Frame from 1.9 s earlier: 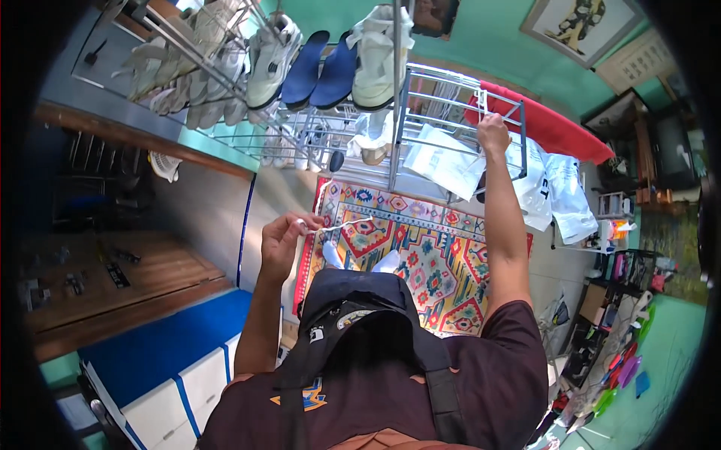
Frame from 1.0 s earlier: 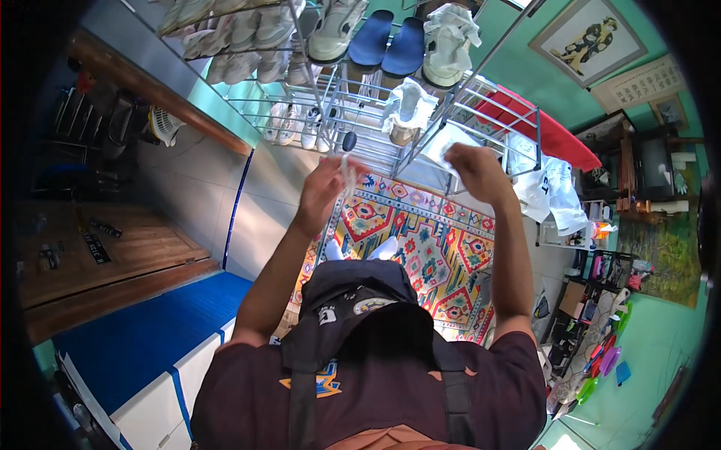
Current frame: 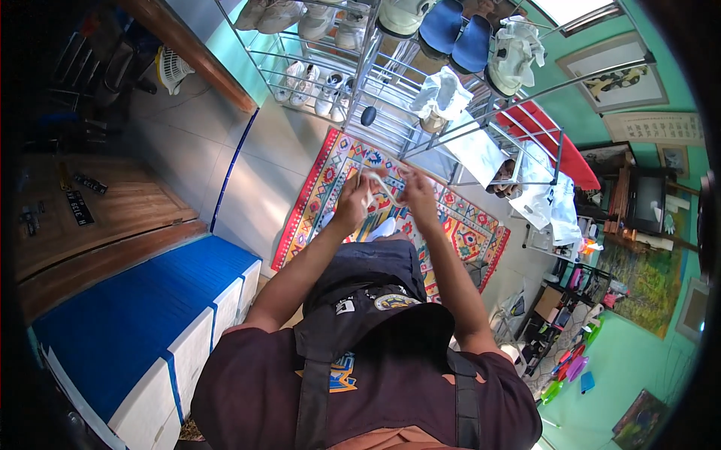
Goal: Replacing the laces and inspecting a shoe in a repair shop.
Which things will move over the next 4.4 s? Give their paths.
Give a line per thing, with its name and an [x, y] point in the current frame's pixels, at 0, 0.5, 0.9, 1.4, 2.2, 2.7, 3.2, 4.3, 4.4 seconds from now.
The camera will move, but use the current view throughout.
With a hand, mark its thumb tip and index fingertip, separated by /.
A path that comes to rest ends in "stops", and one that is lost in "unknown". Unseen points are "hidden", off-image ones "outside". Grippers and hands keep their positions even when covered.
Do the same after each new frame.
white shoelace: [370, 186] [378, 189] [377, 196] [330, 174] [320, 197] [329, 175] [330, 162] [255, 147] [262, 183]
clear plastic container: hidden hidden hidden hidden hidden [381, 139] [371, 159] [294, 183] [295, 181]
left hand: [363, 174]/[375, 182] [364, 167]/[374, 177] [377, 188]/[383, 194] [337, 173]/[334, 179] [326, 200]/[320, 200] [338, 177]/[332, 178] [347, 170]/[335, 171] [252, 170]/[243, 150] [266, 197]/[255, 175]
right hand: [407, 173]/[399, 173] [394, 181]/[390, 163] [379, 202]/[370, 190] [376, 165]/[378, 163] [409, 109]/[412, 108] [388, 149]/[388, 147] [387, 185]/[385, 182] [325, 220]/[319, 214] [326, 219]/[321, 213]

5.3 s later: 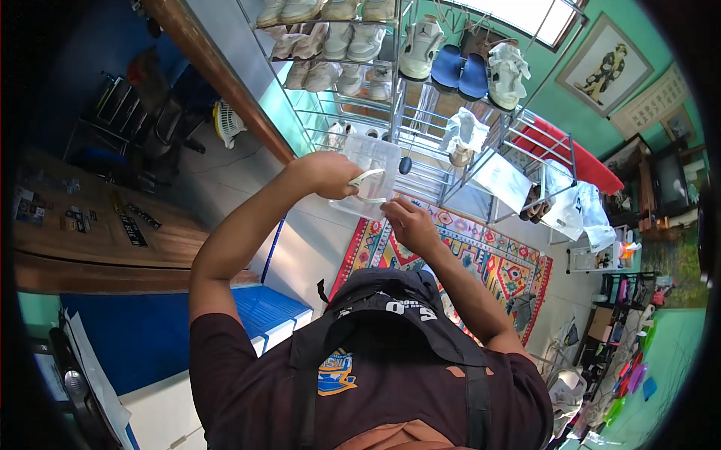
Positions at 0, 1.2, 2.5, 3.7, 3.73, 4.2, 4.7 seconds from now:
white shoelace: [366, 178] [529, 158] [537, 144] hidden hidden hidden hidden
clear plastic container: [367, 175] [539, 151] [542, 136] stops
left hand: [354, 194]/[352, 185] [490, 175]/[502, 168] [368, 257]/[366, 257] [328, 247]/[330, 249] [324, 247]/[325, 249] [262, 247]/[265, 252] [255, 242]/[258, 243]
right hand: [388, 218]/[384, 210] [540, 183]/[538, 178] [553, 169]/[550, 164] [436, 174]/[432, 175] [426, 172]/[423, 174] [323, 95]/[319, 108] [324, 94]/[319, 101]

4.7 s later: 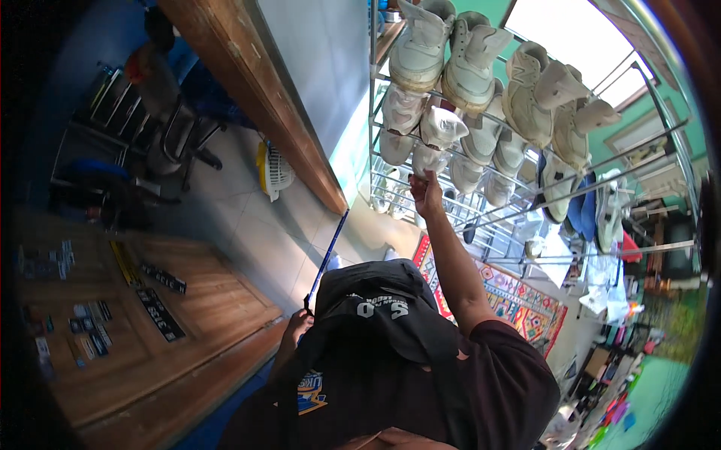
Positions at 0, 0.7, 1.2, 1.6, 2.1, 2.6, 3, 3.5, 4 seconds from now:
white sneaker with gray logo: [430, 159] [428, 215] [494, 292] [518, 320] [513, 325] [519, 326] [522, 316] stops
white sneaker's lace: hidden [434, 217] [488, 289] [518, 308] [512, 317] [522, 314] [511, 309] [515, 321] [521, 318]
left hand: [312, 314]/[313, 313] [344, 246]/[346, 247] [473, 280]/[478, 266] [499, 296]/[507, 289] [491, 291]/[505, 290] [498, 299]/[508, 300] [498, 288]/[507, 282] stops
right hand: [426, 169]/[414, 175] [428, 259]/[418, 256] [476, 326]/[473, 333] [535, 320]/[545, 315] [555, 306]/[558, 308] [545, 317]/[552, 313] [558, 310]/[559, 310] [545, 317]/[553, 310] [565, 311]/[559, 313]

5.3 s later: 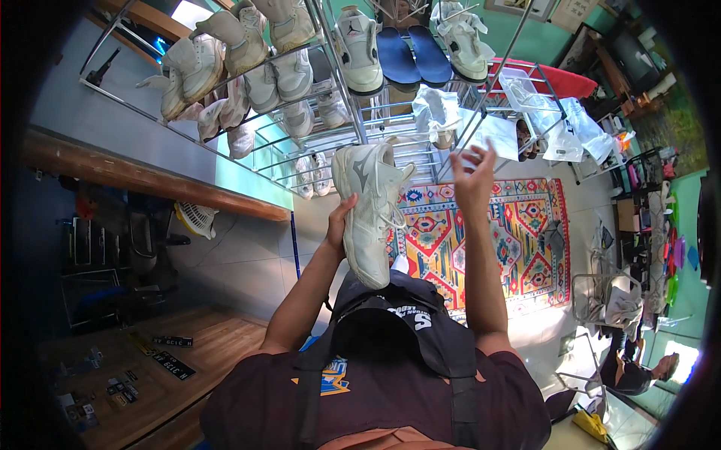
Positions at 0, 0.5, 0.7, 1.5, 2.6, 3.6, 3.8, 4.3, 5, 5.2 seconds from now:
white sneaker with gray logo: [367, 208] [366, 208] [361, 207] [357, 206] [347, 191] [352, 185] [348, 187] [364, 199] [371, 195] [380, 194]
white sneaker's lace: [391, 211] [387, 215] [387, 211] [378, 210] [391, 218] [380, 244] [380, 251] [380, 215] [390, 218] [398, 217]
left hand: [354, 193]/[379, 193] [351, 194]/[376, 191] [342, 194]/[367, 188] [336, 196]/[363, 189] [327, 182]/[352, 168] [331, 179]/[358, 164] [327, 180]/[353, 163] [332, 187]/[373, 174] [344, 191]/[376, 176] [352, 188]/[384, 174]
right hand: [452, 154]/[464, 145] [392, 212]/[395, 208] [404, 206]/[408, 206] [404, 198]/[405, 196] [401, 255]/[404, 257] [397, 308]/[389, 297] [399, 325]/[393, 323] [390, 201]/[400, 182] [407, 197]/[403, 194] [419, 196]/[416, 194]

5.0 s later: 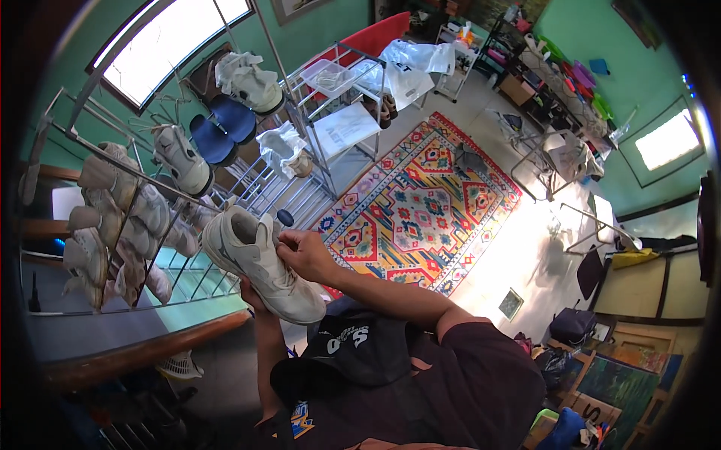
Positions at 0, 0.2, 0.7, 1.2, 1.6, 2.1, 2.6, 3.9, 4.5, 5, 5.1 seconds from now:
white sneaker with gray logo: [261, 263] [266, 257] [269, 253] [260, 256] [254, 275] [242, 288] [253, 290] [305, 220] [262, 253] [244, 250] [245, 241]
white sneaker's lace: [285, 270] [290, 265] [297, 257] [289, 257] [270, 276] [249, 285] [260, 289] [343, 236] [286, 256] [256, 242] [253, 249]
left hand: [238, 276]/[256, 246] [242, 270]/[261, 239] [249, 268]/[266, 240] [244, 273]/[255, 243] [228, 276]/[253, 251] [216, 283]/[236, 266] [230, 276]/[254, 265] [276, 227]/[299, 202] [236, 260]/[257, 230] [219, 257]/[235, 224] [219, 251]/[236, 219]
right hand: [279, 247]/[278, 246] [287, 239]/[287, 238] [293, 241]/[292, 234] [282, 239]/[286, 242] [271, 253]/[264, 245] [247, 271]/[243, 267] [257, 248]/[253, 241] [357, 215]/[354, 222] [289, 242]/[281, 243] [286, 207]/[273, 195] [269, 229]/[258, 223]

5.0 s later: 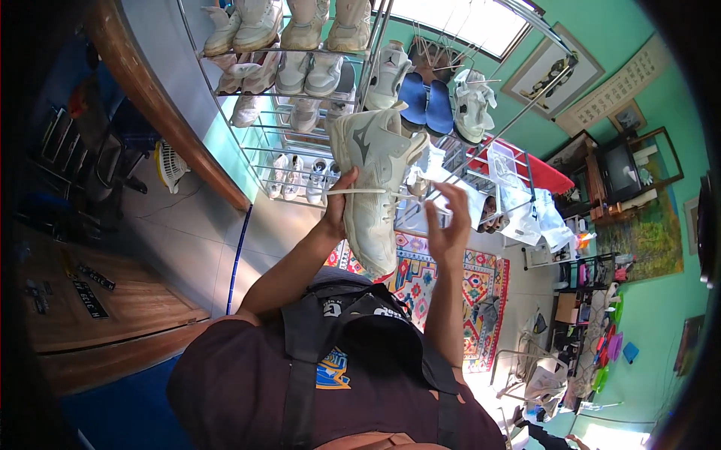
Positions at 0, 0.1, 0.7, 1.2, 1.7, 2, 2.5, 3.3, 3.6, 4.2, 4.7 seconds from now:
white sneaker with gray logo: [373, 186] [379, 182] [356, 166] [368, 171] [367, 167] [353, 156] [343, 156] [338, 170] [351, 178] [353, 199] [358, 206]
white sneaker's lace: [385, 193] [384, 195] [380, 189] [386, 199] [388, 199] [386, 182] [392, 227] [372, 196] [364, 198] [414, 231] [366, 220]
left hand: [356, 165]/[389, 167] [361, 163]/[391, 164] [331, 151]/[367, 145] [343, 155]/[379, 155] [346, 161]/[371, 154] [336, 150]/[353, 140] [321, 150]/[347, 142] [315, 158]/[342, 152] [322, 159]/[356, 155] [332, 172]/[363, 171] [341, 181]/[370, 179]
right hand: [430, 204]/[436, 190] [409, 200]/[412, 189] [447, 192]/[454, 182] [398, 198]/[394, 189] [396, 184]/[398, 189] [399, 198]/[398, 199] [422, 297]/[415, 290] [487, 241]/[482, 236] [389, 206]/[388, 194] [425, 193]/[423, 175] [371, 222]/[370, 214]

